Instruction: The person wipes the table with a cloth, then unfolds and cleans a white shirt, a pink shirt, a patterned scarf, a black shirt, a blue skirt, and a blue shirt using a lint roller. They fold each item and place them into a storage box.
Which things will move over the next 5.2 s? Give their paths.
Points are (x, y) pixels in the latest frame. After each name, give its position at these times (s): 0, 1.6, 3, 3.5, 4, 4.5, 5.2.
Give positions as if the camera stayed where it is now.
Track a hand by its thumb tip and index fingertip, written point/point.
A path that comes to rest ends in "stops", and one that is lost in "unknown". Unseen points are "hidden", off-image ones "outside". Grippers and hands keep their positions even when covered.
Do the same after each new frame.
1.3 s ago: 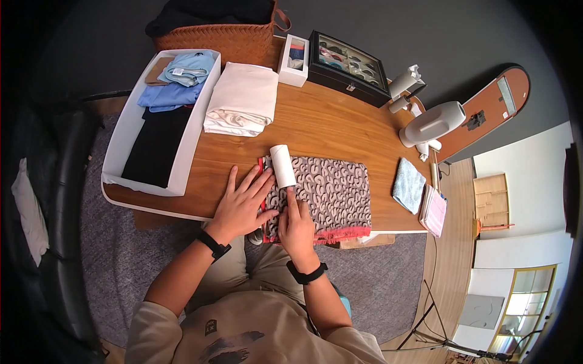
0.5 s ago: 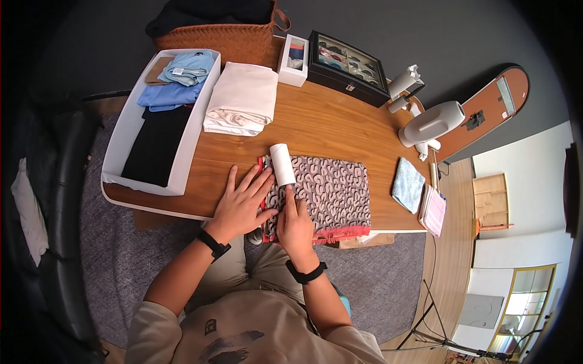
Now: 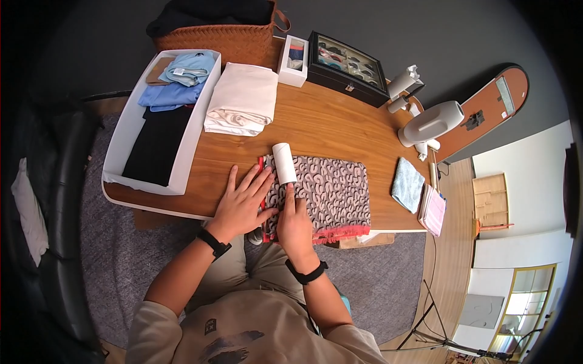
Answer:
white lint roller with gray handle: (285, 165) (359, 174) (393, 138) stops
patterned scarf with red border: (319, 197) (319, 197) (319, 197) (320, 199) (321, 198) (293, 191) (282, 196)
right hand: (284, 211)/(293, 185) (350, 207)/(361, 190) (414, 123)/(423, 120) (366, 200)/(374, 200) (359, 211)/(360, 193) (263, 227)/(272, 198) (271, 198)/(284, 168)

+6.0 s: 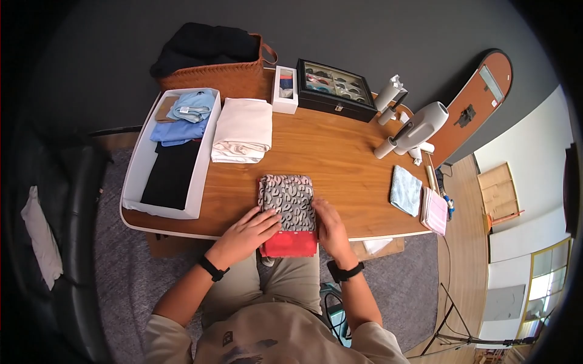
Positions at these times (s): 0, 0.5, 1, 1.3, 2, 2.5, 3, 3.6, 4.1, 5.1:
patterned scarf with red border: (289, 213) (285, 225) (287, 237) (279, 235) (264, 151) (245, 117) (249, 125) (246, 132) (246, 121) (246, 121)
left hand: (261, 235)/(278, 223) (258, 251)/(271, 239) (253, 222)/(256, 208) (243, 215)/(260, 212) (245, 143)/(235, 116) (221, 104)/(220, 84) (243, 115)/(236, 105) (238, 122)/(230, 110) (239, 119)/(231, 105) (239, 218)/(234, 193)
right hand: (318, 220)/(315, 202) (309, 251)/(302, 236) (308, 230)/(310, 222) (303, 211)/(299, 213) (286, 143)/(292, 130) (263, 107)/(272, 101) (246, 112)/(245, 96) (243, 118)/(244, 103) (266, 144)/(272, 121) (331, 210)/(341, 192)

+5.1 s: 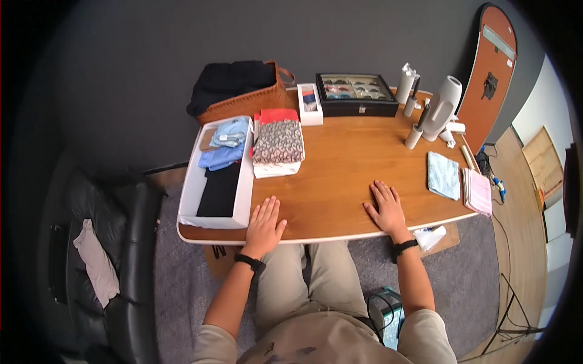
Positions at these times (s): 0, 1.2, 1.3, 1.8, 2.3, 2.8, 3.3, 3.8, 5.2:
black shirt: (220, 191) (220, 191) (220, 191) (220, 191) (220, 191) (220, 191) (226, 191) (215, 189) (323, 212)
left hand: (284, 221)/(277, 200) (284, 221)/(277, 200) (284, 221)/(277, 200) (285, 220)/(275, 200) (284, 221)/(274, 200) (221, 173)/(221, 171) (220, 194)/(209, 189) (203, 178)/(203, 174) (304, 217)/(300, 200)
right hand: (367, 204)/(375, 185) (368, 204)/(375, 186) (368, 204)/(375, 186) (367, 205)/(373, 187) (367, 204)/(372, 187) (368, 205)/(371, 187) (369, 205)/(373, 187) (370, 205)/(374, 187) (341, 217)/(350, 199)

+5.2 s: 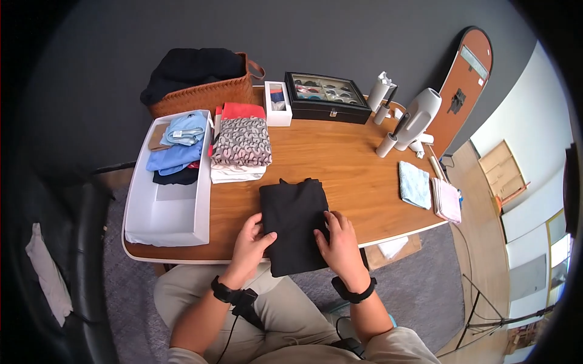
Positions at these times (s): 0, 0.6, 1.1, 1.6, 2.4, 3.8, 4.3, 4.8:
black shirt: (295, 227) (302, 221) (291, 229) (293, 229) (287, 245) (319, 211) stops
left hand: (274, 234)/(267, 212) (299, 262)/(308, 246) (280, 237)/(277, 216) (279, 238)/(276, 213) (234, 258)/(257, 239) (250, 212)/(248, 210) (285, 230)/(273, 202) (285, 225)/(265, 195)
right hand: (318, 232)/(329, 213) (320, 236)/(325, 213) (311, 236)/(324, 204) (316, 236)/(326, 212) (328, 273)/(323, 247) (390, 201)/(396, 190) (356, 200)/(365, 179) (362, 200)/(368, 178)

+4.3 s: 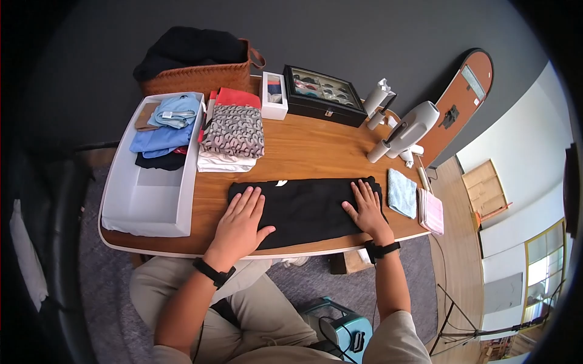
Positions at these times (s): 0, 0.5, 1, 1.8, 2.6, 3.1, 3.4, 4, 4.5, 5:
white lint roller with gray handle: (378, 152) (378, 152) (376, 151) (352, 160) (236, 207) (231, 205) (234, 206) (238, 206) (333, 196) (372, 188)
left hand: (272, 228)/(262, 198) (273, 223)/(254, 189) (265, 213)/(255, 188) (240, 200)/(247, 189) (236, 212)/(226, 185) (236, 212)/(229, 188) (236, 212)/(229, 189) (236, 211)/(230, 188) (235, 212)/(230, 189) (235, 212)/(234, 192)
right hand: (345, 203)/(355, 183) (350, 203)/(358, 182) (396, 136)/(403, 136) (367, 186)/(364, 176) (252, 254)/(247, 239) (253, 259)/(247, 238) (272, 261)/(254, 238) (261, 245)/(264, 227) (346, 224)/(348, 211) (373, 220)/(378, 206)

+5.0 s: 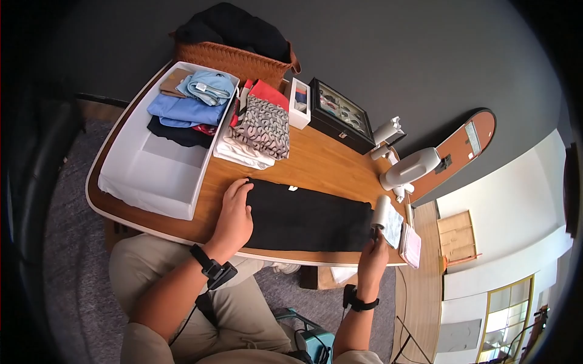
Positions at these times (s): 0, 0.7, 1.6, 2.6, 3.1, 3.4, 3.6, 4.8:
white lint roller with gray handle: (382, 213) (339, 205) (320, 217) (309, 222) (367, 234) (387, 239) (368, 232) (274, 247)
black shirt: (306, 218) (308, 219) (323, 222) stops
left hand: (246, 207)/(251, 187) (249, 214)/(261, 215) (248, 198)/(248, 183) (249, 215)/(257, 191) (250, 214)/(256, 192) unknown
right hand: (369, 241)/(376, 230) (335, 234)/(341, 221) (324, 262)/(320, 247) (308, 260)/(314, 244) (361, 259)/(366, 250) (378, 263)/(383, 254) (365, 266)/(372, 254) (277, 293)/(283, 269)

